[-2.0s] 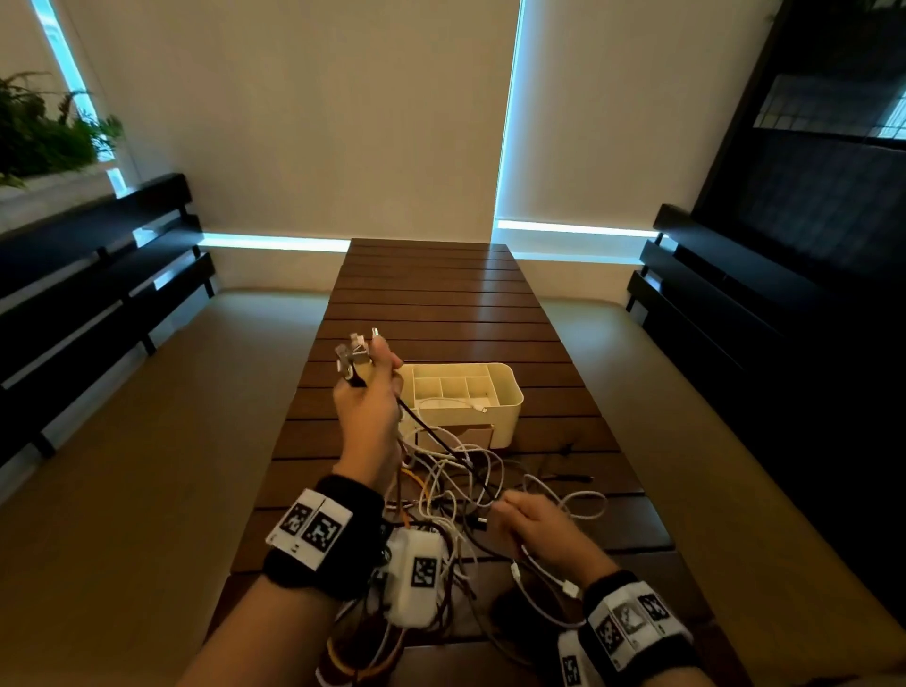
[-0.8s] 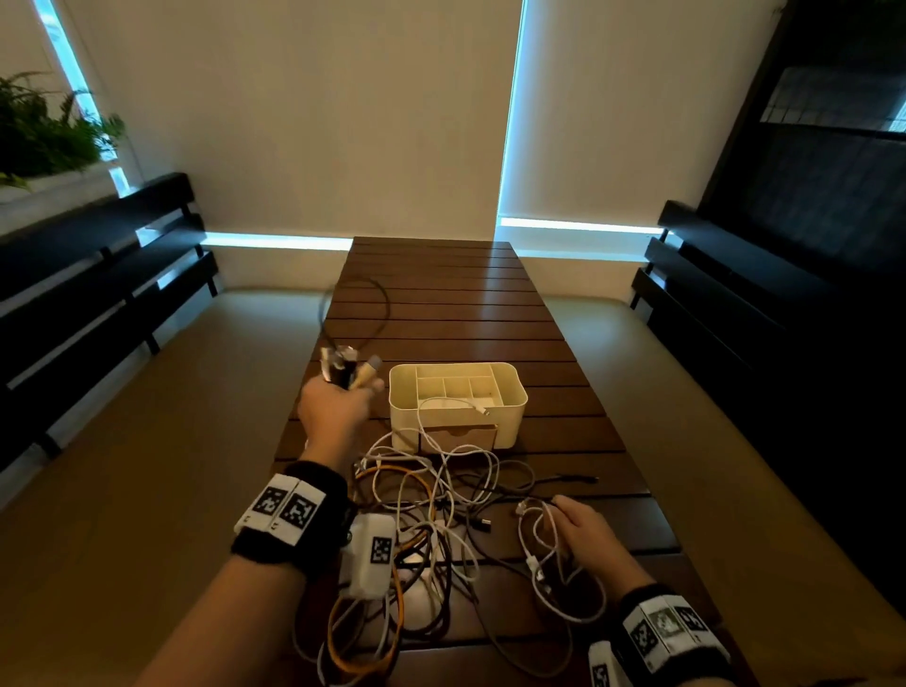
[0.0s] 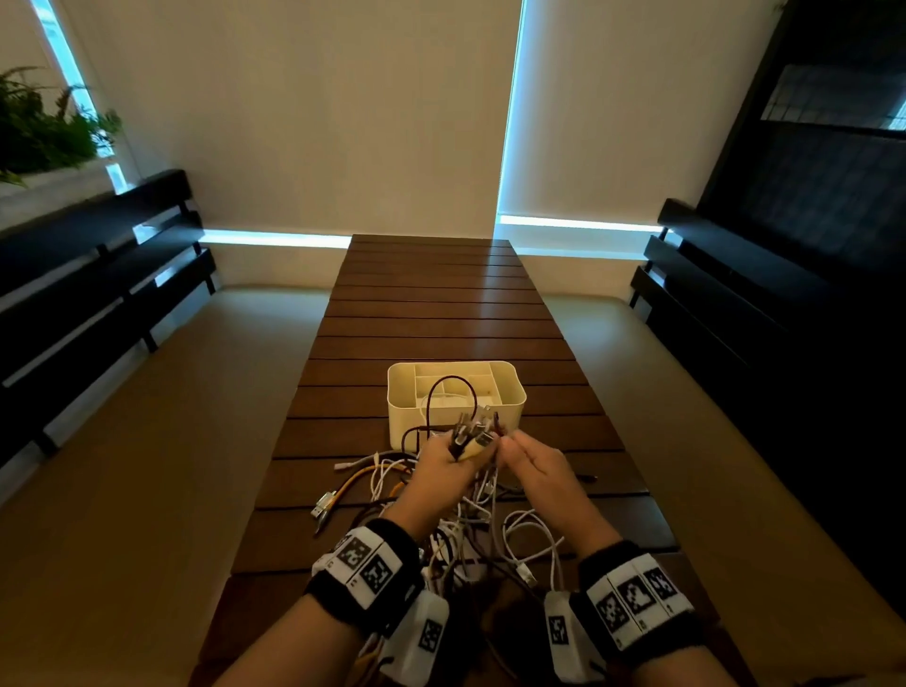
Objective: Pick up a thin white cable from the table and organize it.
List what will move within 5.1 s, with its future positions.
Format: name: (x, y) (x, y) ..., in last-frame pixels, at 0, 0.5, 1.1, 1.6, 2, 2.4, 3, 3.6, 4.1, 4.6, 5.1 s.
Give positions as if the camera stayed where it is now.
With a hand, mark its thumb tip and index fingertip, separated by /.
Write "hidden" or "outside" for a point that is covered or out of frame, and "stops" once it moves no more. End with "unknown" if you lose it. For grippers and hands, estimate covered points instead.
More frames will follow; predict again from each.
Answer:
bundle of assorted cables: (450, 517) (422, 513) (428, 519) (436, 519) (438, 524) (435, 527) (424, 513) (445, 526) (397, 511) (431, 518) (431, 522)
thin white cable: (531, 541) (531, 541) (549, 502) (518, 499) (484, 505) (487, 490) (484, 501) (489, 500) (511, 435) (481, 491) (509, 511)
thick black cable: (485, 609) (485, 609) (485, 609) (485, 609) (485, 609) (485, 609) (485, 609) (485, 609) (485, 609) (493, 581) (499, 565)
left hand: (493, 436)/(499, 441) (407, 411)/(415, 425) (417, 469)/(419, 459) (449, 428)/(452, 435) (446, 423)/(454, 429) (446, 433)/(439, 441) (412, 401)/(413, 444) (496, 470)/(488, 478) (361, 390)/(360, 398) (439, 435)/(434, 448) (441, 442)/(436, 464)
right hand: (496, 437)/(493, 463) (501, 481)/(507, 471) (500, 524)/(493, 530) (514, 434)/(496, 447) (478, 463)/(447, 439) (481, 497)/(440, 480) (472, 507)/(473, 519) (489, 464)/(491, 445) (570, 491)/(569, 513) (490, 487)/(482, 402) (508, 578)/(522, 560)

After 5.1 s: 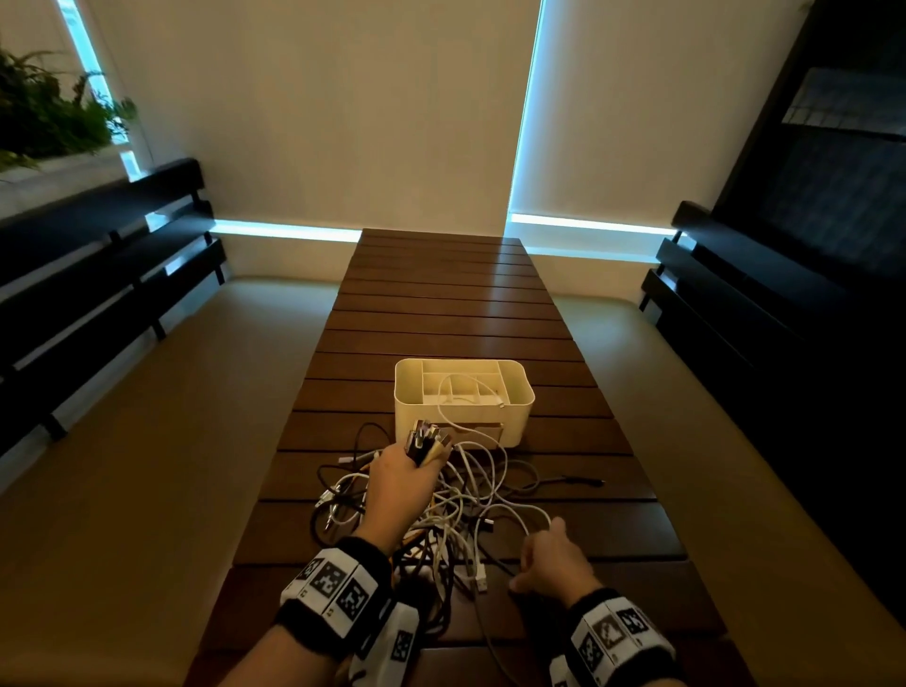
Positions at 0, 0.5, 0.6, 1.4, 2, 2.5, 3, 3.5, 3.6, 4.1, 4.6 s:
bundle of assorted cables: (436, 521) (416, 521) (416, 524) (436, 527) (430, 524) (437, 528) stops
thin white cable: (517, 513) (551, 465) (560, 440) (535, 500) (516, 516) (499, 540) (509, 492) (496, 522) (499, 522) (492, 524) (483, 550)
thick black cable: (503, 567) (580, 501) (610, 455) (574, 364) (553, 421) (595, 506) (555, 381) (565, 503) (550, 508) (505, 429) (474, 432)
left hand: (448, 440)/(442, 462) (414, 429)/(410, 451) (418, 432)/(415, 453) (480, 501)/(470, 506) (441, 443)/(440, 450) (445, 470)/(448, 483) (475, 481)/(468, 484) (449, 450)/(433, 473) (458, 460)/(441, 478) (443, 430)/(442, 430) (421, 423)/(418, 466)
right hand: (511, 581)/(525, 563) (639, 448)/(640, 457) (641, 430)/(640, 441) (616, 335)/(619, 339) (569, 412)/(569, 416) (437, 460)/(456, 453) (612, 331)/(602, 339) (567, 431)/(584, 396) (508, 453)/(515, 396) (512, 408)/(494, 418) (473, 436)/(464, 421)

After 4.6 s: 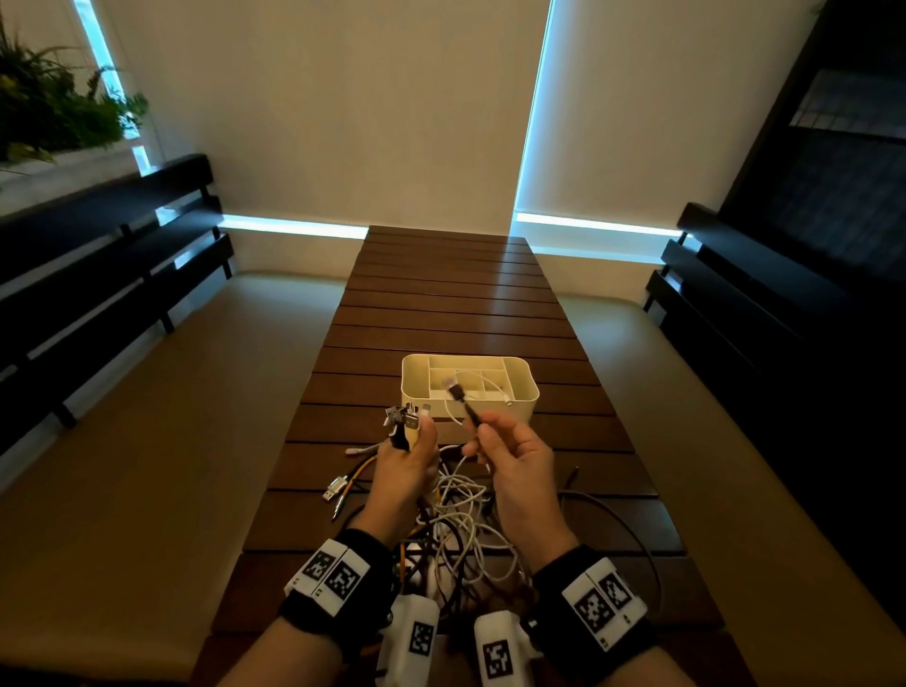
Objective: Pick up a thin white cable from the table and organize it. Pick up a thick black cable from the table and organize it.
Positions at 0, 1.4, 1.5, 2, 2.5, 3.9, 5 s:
bundle of assorted cables: (446, 517) (453, 506) (445, 505) (416, 508) (390, 506) (365, 493) (438, 469)
thin white cable: (488, 538) (504, 521) (500, 519) (497, 511) (498, 512) (505, 500) hidden
thick black cable: (481, 425) (532, 466) (528, 458) (510, 446) (494, 435) (350, 383) hidden
left hand: (431, 415)/(426, 457) (480, 432)/(480, 443) (454, 405)/(448, 415) (407, 410)/(370, 398) (300, 353)/(293, 356) (272, 339)/(248, 329) (483, 353)/(488, 359)
right hand: (480, 429)/(472, 414) (479, 419)/(493, 417) (484, 431)/(492, 433) (514, 441)/(517, 453) (542, 454)/(542, 469) (553, 495)/(555, 515) (476, 400)/(485, 362)

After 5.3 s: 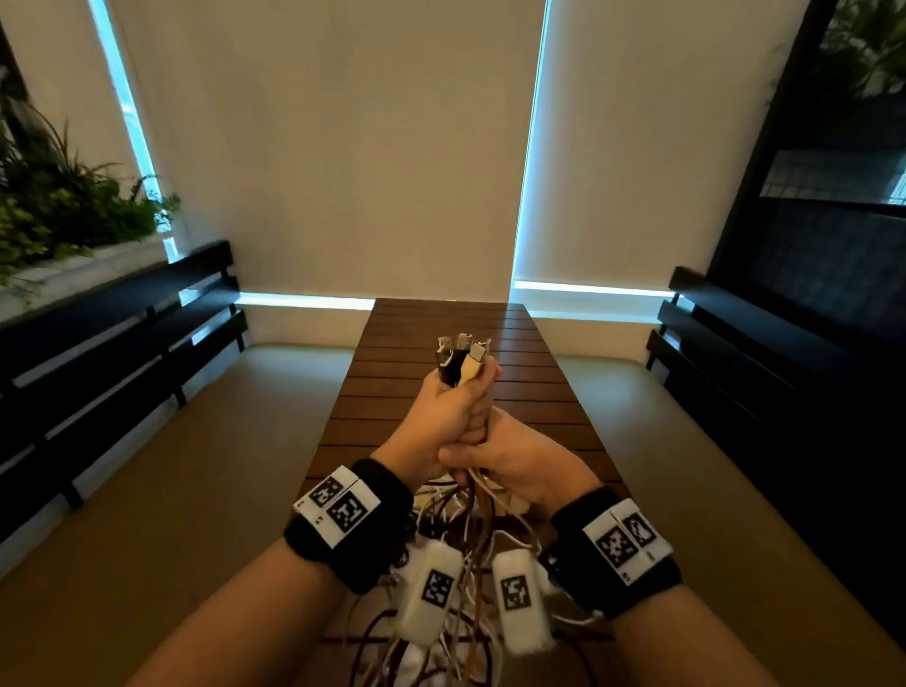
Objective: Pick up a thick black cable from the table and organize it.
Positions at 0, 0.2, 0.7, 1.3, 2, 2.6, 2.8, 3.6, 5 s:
bundle of assorted cables: (464, 496) (476, 497) (547, 376) (559, 378) (591, 412) (565, 436) (587, 412) (611, 321) (593, 339)
left hand: (491, 360)/(497, 373) (507, 347)/(513, 359) (557, 226)/(538, 202) (537, 515)/(535, 498) (445, 494)/(457, 493) (366, 519)/(361, 515) (338, 517)/(343, 521) (420, 535)/(420, 529) (497, 529)/(472, 516)
right hand: (430, 453)/(424, 419) (453, 447)/(442, 434) (493, 242)/(496, 275) (647, 140)/(650, 171) (711, 162)/(719, 190) (679, 206)/(676, 232) (726, 154)/(744, 167) outside outside

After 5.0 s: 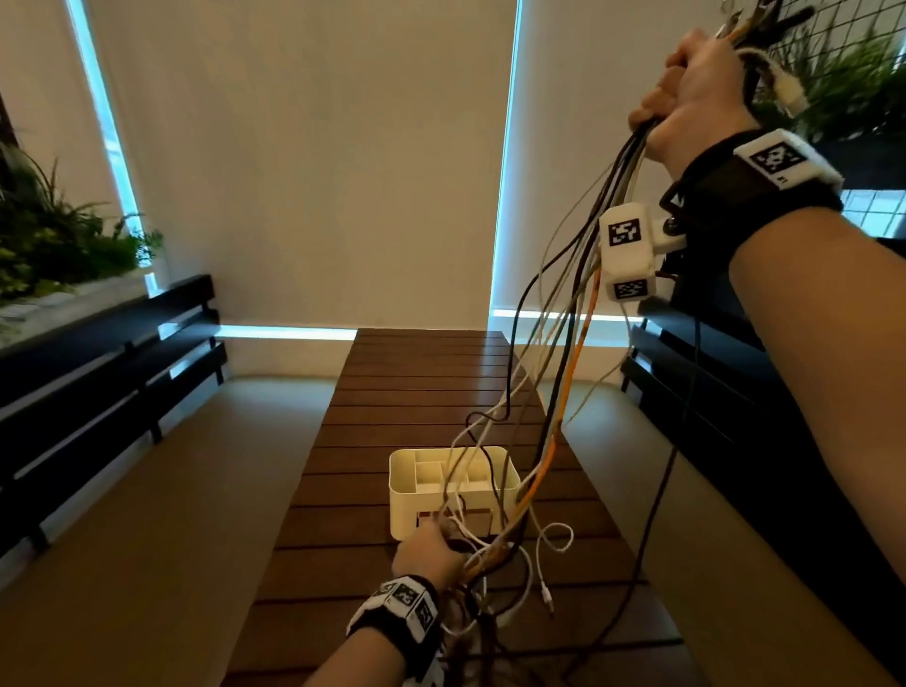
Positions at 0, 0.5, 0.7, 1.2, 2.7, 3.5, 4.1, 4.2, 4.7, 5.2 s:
bundle of assorted cables: (559, 361) (639, 405) (588, 438) (542, 485) (467, 458) (465, 447) (444, 465) (436, 469) (440, 474) (439, 496)
left hand: (480, 546)/(456, 535) (392, 555)/(384, 542) (413, 495)/(434, 493) (476, 423)/(532, 353) (494, 397)/(486, 415) (495, 383)/(494, 397) (423, 351)/(429, 385) (428, 361)/(431, 394) (432, 360)/(434, 393) (443, 398)/(432, 426)
right hand: (676, 47)/(685, 60) (793, 134)/(784, 154) (629, 228)/(645, 239) (473, 421)/(484, 428) (466, 388)/(465, 386) (557, 401)/(503, 408) (446, 571)/(448, 575) (451, 531)/(470, 534) (425, 565)/(407, 517) (463, 488)/(465, 478)

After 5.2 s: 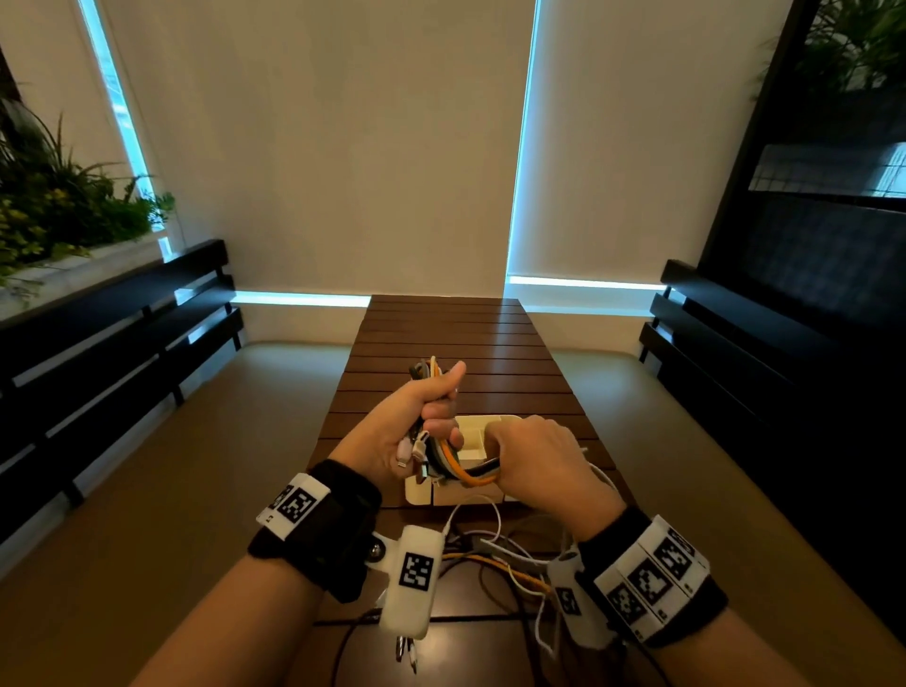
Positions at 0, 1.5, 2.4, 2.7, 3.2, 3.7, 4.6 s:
bundle of assorted cables: (456, 465) (492, 508) (484, 499) (488, 490) (487, 498) (483, 451) (459, 457)
left hand: (461, 364)/(449, 393) (507, 507)/(517, 491) (511, 480)/(493, 465) (520, 482)/(484, 408) (513, 503)/(518, 461) (490, 422)/(484, 426) (478, 415)/(465, 418)
right hand: (480, 457)/(482, 446) (468, 447)/(484, 457) (468, 446)/(487, 469) (473, 437)/(497, 463) (467, 470)/(485, 447) (499, 436)/(502, 452) (461, 484)/(461, 437)

